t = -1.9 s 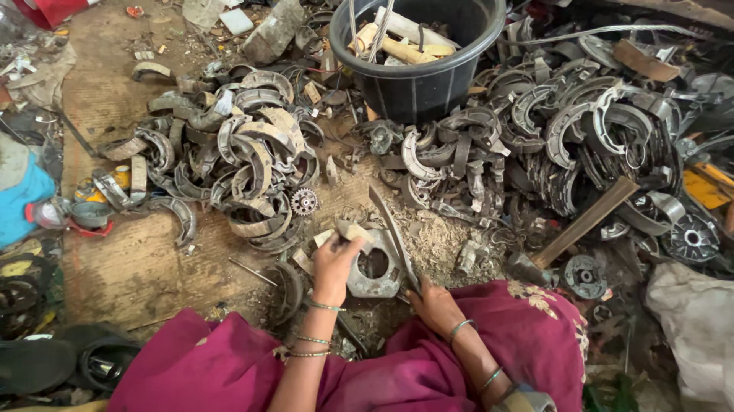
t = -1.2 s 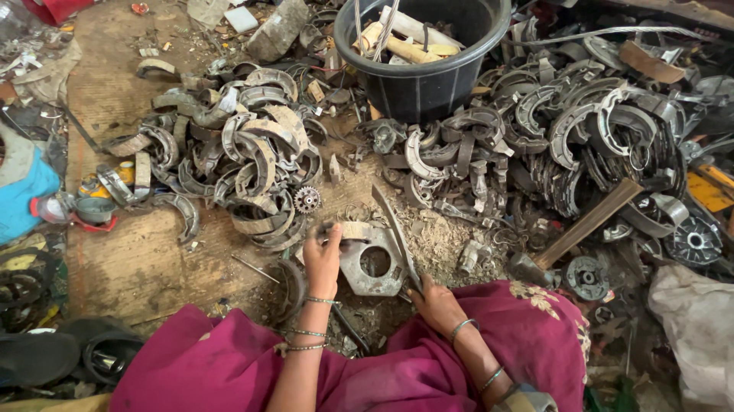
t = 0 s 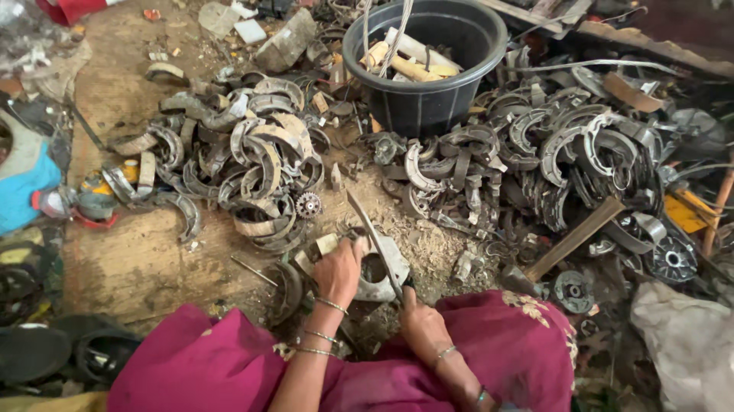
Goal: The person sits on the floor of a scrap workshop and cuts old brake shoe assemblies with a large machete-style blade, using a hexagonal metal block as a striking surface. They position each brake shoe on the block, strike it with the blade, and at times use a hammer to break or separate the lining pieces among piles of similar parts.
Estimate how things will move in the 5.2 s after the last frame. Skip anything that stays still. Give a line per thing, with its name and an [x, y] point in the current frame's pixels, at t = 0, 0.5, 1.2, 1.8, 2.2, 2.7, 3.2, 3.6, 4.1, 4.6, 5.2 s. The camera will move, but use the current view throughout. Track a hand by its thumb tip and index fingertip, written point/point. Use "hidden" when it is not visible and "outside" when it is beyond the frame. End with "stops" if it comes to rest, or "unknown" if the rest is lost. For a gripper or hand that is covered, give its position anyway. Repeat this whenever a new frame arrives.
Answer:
machete-style blade: [377, 244] [460, 220] [462, 216] [477, 225] [508, 190] [394, 223] [382, 245] [624, 304] [543, 185] [405, 209] [398, 221]
right hand: [399, 306]/[403, 289] [424, 297]/[436, 291] [428, 294]/[433, 288] [421, 289]/[434, 286] [446, 287]/[450, 284] [406, 300]/[418, 295] [402, 303]/[411, 293] [512, 296]/[516, 288] [454, 278]/[460, 267] [410, 292]/[424, 281] [411, 293]/[420, 287]

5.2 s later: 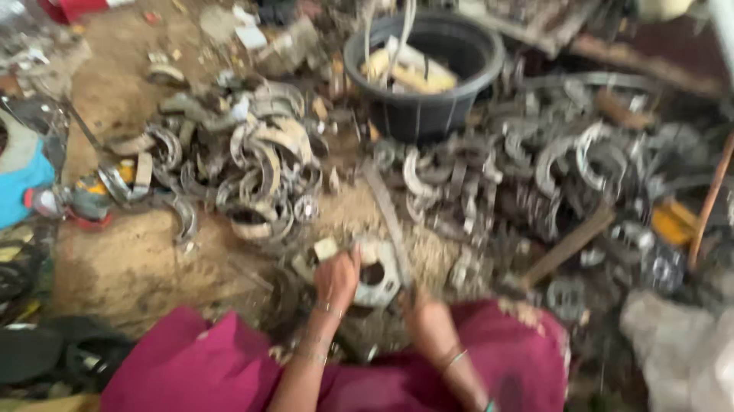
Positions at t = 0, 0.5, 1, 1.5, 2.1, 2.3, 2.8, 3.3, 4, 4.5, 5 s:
machete-style blade: [393, 227] [381, 244] [548, 278] [615, 285] [591, 224] [549, 255] [619, 291] [419, 203] [404, 213] [373, 249] [414, 223]
left hand: [359, 245]/[349, 265] [359, 244]/[351, 260] [361, 248]/[353, 265] [350, 243]/[347, 259] [349, 242]/[347, 259] [352, 243]/[348, 259] [354, 243]/[348, 264] [344, 238]/[340, 262] [342, 238]/[341, 266] [344, 238]/[340, 263] [348, 239]/[341, 265]
right hand: [405, 298]/[415, 292] [395, 304]/[408, 293] [453, 283]/[455, 276] [489, 284]/[481, 283] [467, 273]/[468, 274] [427, 281]/[434, 277] [500, 288]/[501, 279] [423, 291]/[435, 277] [417, 299]/[430, 288] [398, 306]/[408, 294] [432, 294]/[429, 283]

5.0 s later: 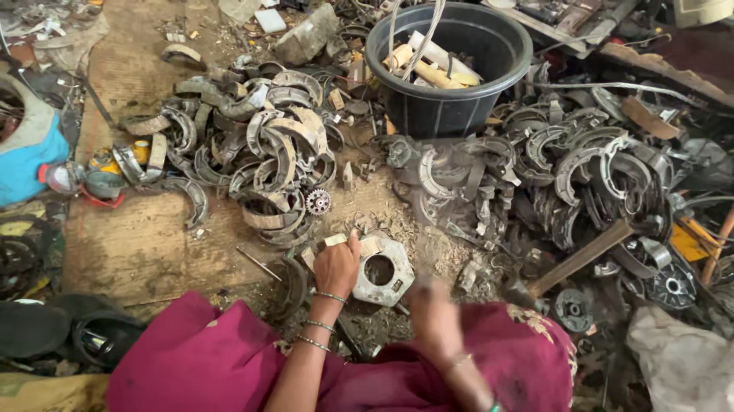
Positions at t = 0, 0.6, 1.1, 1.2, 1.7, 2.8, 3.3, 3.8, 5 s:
machete-style blade: [424, 223] [530, 233] [633, 294] [610, 306] [577, 206] [413, 236] [384, 248] [402, 247] [394, 252]
left hand: [356, 234]/[347, 260] [360, 237]/[351, 264] [361, 238]/[352, 265] [362, 239]/[352, 265] [362, 240]/[353, 263] [360, 239]/[349, 264] [359, 238]/[349, 264] [340, 229]/[340, 247] [356, 277]/[352, 260]
right hand: [438, 296]/[436, 285] [434, 290]/[435, 283] [513, 291]/[515, 285] [481, 279]/[484, 277] [479, 278]/[474, 279] [414, 300]/[425, 294] [401, 302]/[413, 292] [396, 294]/[405, 292] [391, 310]/[398, 304]

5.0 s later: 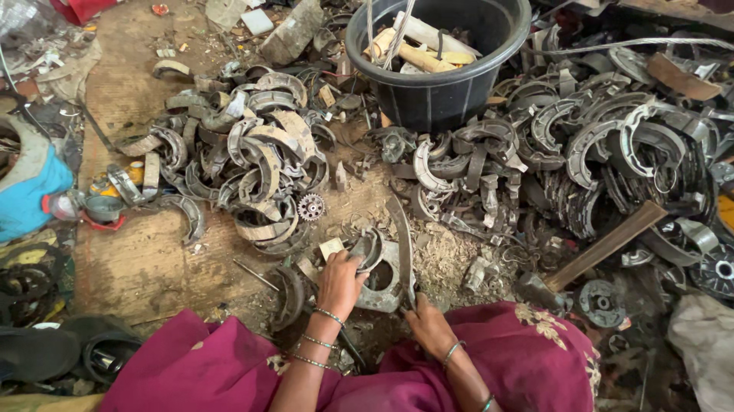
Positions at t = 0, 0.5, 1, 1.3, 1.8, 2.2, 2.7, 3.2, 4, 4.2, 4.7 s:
machete-style blade: [405, 248] [396, 234] [393, 248] [418, 231] [397, 237] [395, 249] [403, 237] [401, 239] [432, 218] [608, 305] [581, 219]
left hand: [366, 276]/[361, 259] [371, 277]/[368, 266] [374, 277]/[371, 263] [374, 276]/[371, 264] [374, 279]/[370, 268] [378, 279]/[369, 249] [367, 253]/[364, 240] [358, 247]/[361, 235] [369, 265]/[362, 241] [370, 265]/[364, 242] [374, 263]/[369, 242]
right hand: [405, 308]/[413, 301] [404, 307]/[415, 288] [405, 307]/[415, 293] [411, 306]/[423, 288] [411, 305]/[420, 298] [402, 304]/[414, 297] [406, 300]/[417, 290] [403, 301]/[414, 289] [419, 298]/[427, 285] [441, 299]/[452, 290] [455, 287]/[466, 281]

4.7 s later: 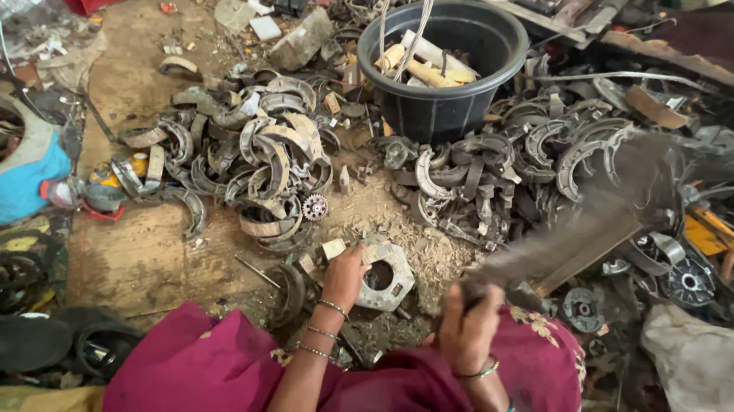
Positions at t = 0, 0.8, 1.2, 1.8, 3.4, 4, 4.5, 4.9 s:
machete-style blade: [568, 229] [490, 233] [570, 205] [553, 207] [419, 220] [517, 225] [634, 279] [461, 203]
right hand: [449, 290]/[460, 286] [437, 288]/[442, 282] [474, 282]/[484, 278] [466, 282]/[474, 278] [449, 279]/[455, 263] [455, 278]/[469, 263] [513, 270]/[522, 265] [441, 283]/[458, 273]

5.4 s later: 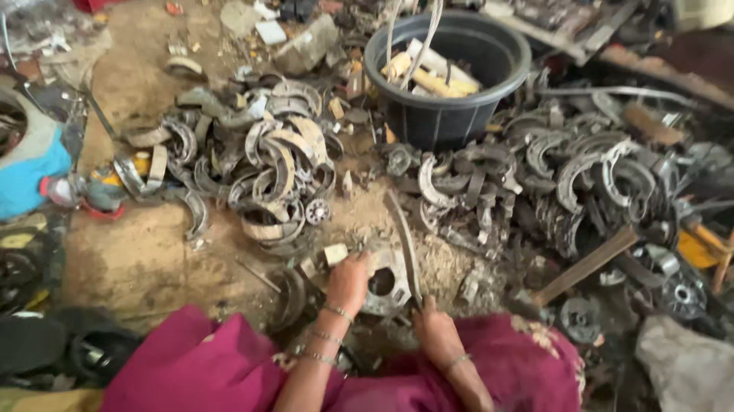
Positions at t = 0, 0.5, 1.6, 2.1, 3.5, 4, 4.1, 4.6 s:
machete-style blade: [408, 246] [440, 220] [638, 285] [578, 192] [635, 310] [616, 220] [645, 288] [588, 211]
right hand: [417, 298]/[426, 287] [442, 290]/[450, 273] [511, 271]/[520, 269] [480, 272]/[492, 270] [506, 282]/[513, 278] [499, 276]/[516, 268] [519, 280]/[534, 268] [489, 278]/[500, 269]

